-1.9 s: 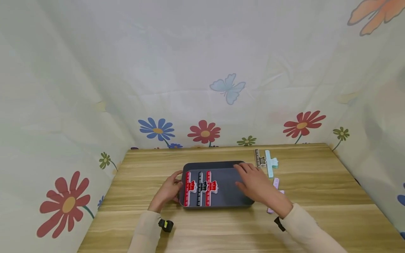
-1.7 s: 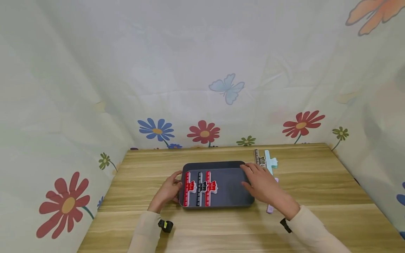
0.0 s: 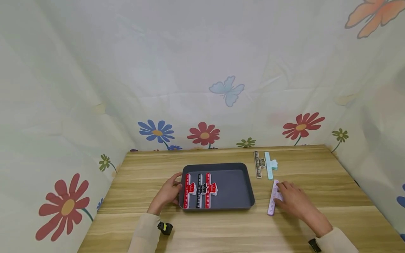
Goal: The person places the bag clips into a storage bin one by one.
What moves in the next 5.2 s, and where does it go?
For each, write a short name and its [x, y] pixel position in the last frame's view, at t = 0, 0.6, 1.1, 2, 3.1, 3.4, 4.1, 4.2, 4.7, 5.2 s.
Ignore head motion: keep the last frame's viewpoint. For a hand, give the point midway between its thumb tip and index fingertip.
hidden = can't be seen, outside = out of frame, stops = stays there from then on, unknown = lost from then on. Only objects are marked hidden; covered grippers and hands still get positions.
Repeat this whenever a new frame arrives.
lavender bag clip: [275, 197] [274, 196] [274, 196] [277, 195] [261, 182] [254, 179] [240, 180] [238, 181] [231, 183] [226, 187]
right hand: [270, 190] [271, 195] [272, 195] [274, 193] [259, 180] [253, 176] [239, 177] [237, 177] [229, 180] [224, 184]

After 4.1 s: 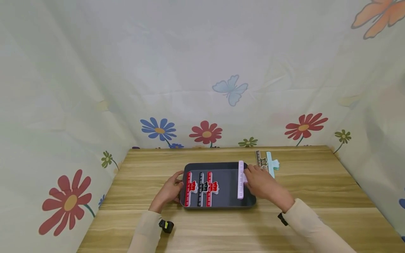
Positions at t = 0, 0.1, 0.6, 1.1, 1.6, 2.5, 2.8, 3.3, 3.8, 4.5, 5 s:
lavender bag clip: [242, 179] [240, 180] [233, 183] [227, 186] [224, 189] stops
right hand: [240, 176] [238, 177] [231, 180] [225, 183] [221, 185] [219, 184] [219, 185] [220, 180] [225, 173] [236, 163] [246, 159]

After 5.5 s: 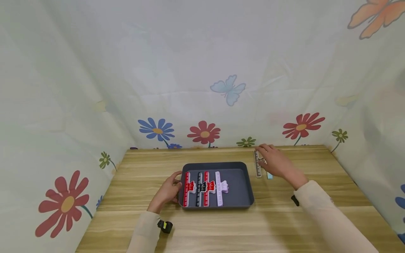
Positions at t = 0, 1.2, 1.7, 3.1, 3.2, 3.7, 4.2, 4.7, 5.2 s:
light blue bag clip: [270, 171] [270, 171] [270, 166] [272, 167] [273, 166] [272, 165] [271, 167] [266, 167] [259, 169]
right hand: [252, 154] [264, 161] [266, 163] [269, 164] [269, 164] [269, 163] [268, 164] [264, 164] [257, 166]

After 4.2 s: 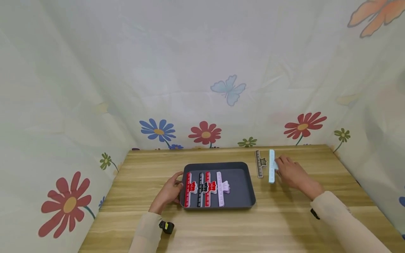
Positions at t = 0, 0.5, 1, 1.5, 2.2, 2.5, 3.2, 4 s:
light blue bag clip: [272, 166] [267, 166] [261, 168] [253, 170] [242, 176] [239, 179] [234, 184] [230, 187]
right hand: [270, 164] [265, 164] [259, 166] [251, 167] [241, 173] [237, 176] [232, 180] [227, 183]

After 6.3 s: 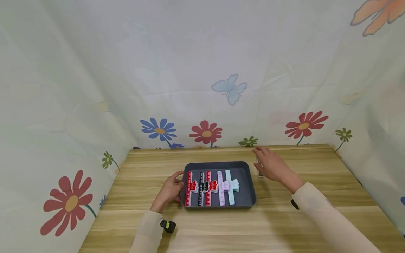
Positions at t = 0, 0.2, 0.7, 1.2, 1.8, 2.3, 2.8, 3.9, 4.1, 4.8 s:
right hand: [248, 156] [251, 156] [257, 158] [259, 159] [258, 160] [257, 160] [257, 161] [258, 159] [258, 159] [257, 162]

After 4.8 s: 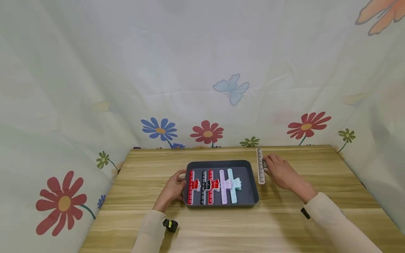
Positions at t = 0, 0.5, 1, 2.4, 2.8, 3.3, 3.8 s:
transparent piano-pattern bag clip: [261, 165] [260, 169] [254, 175] [244, 183] [245, 182] [245, 184] [241, 185]
right hand: [259, 163] [257, 166] [251, 171] [242, 178] [242, 177] [242, 178] [239, 181]

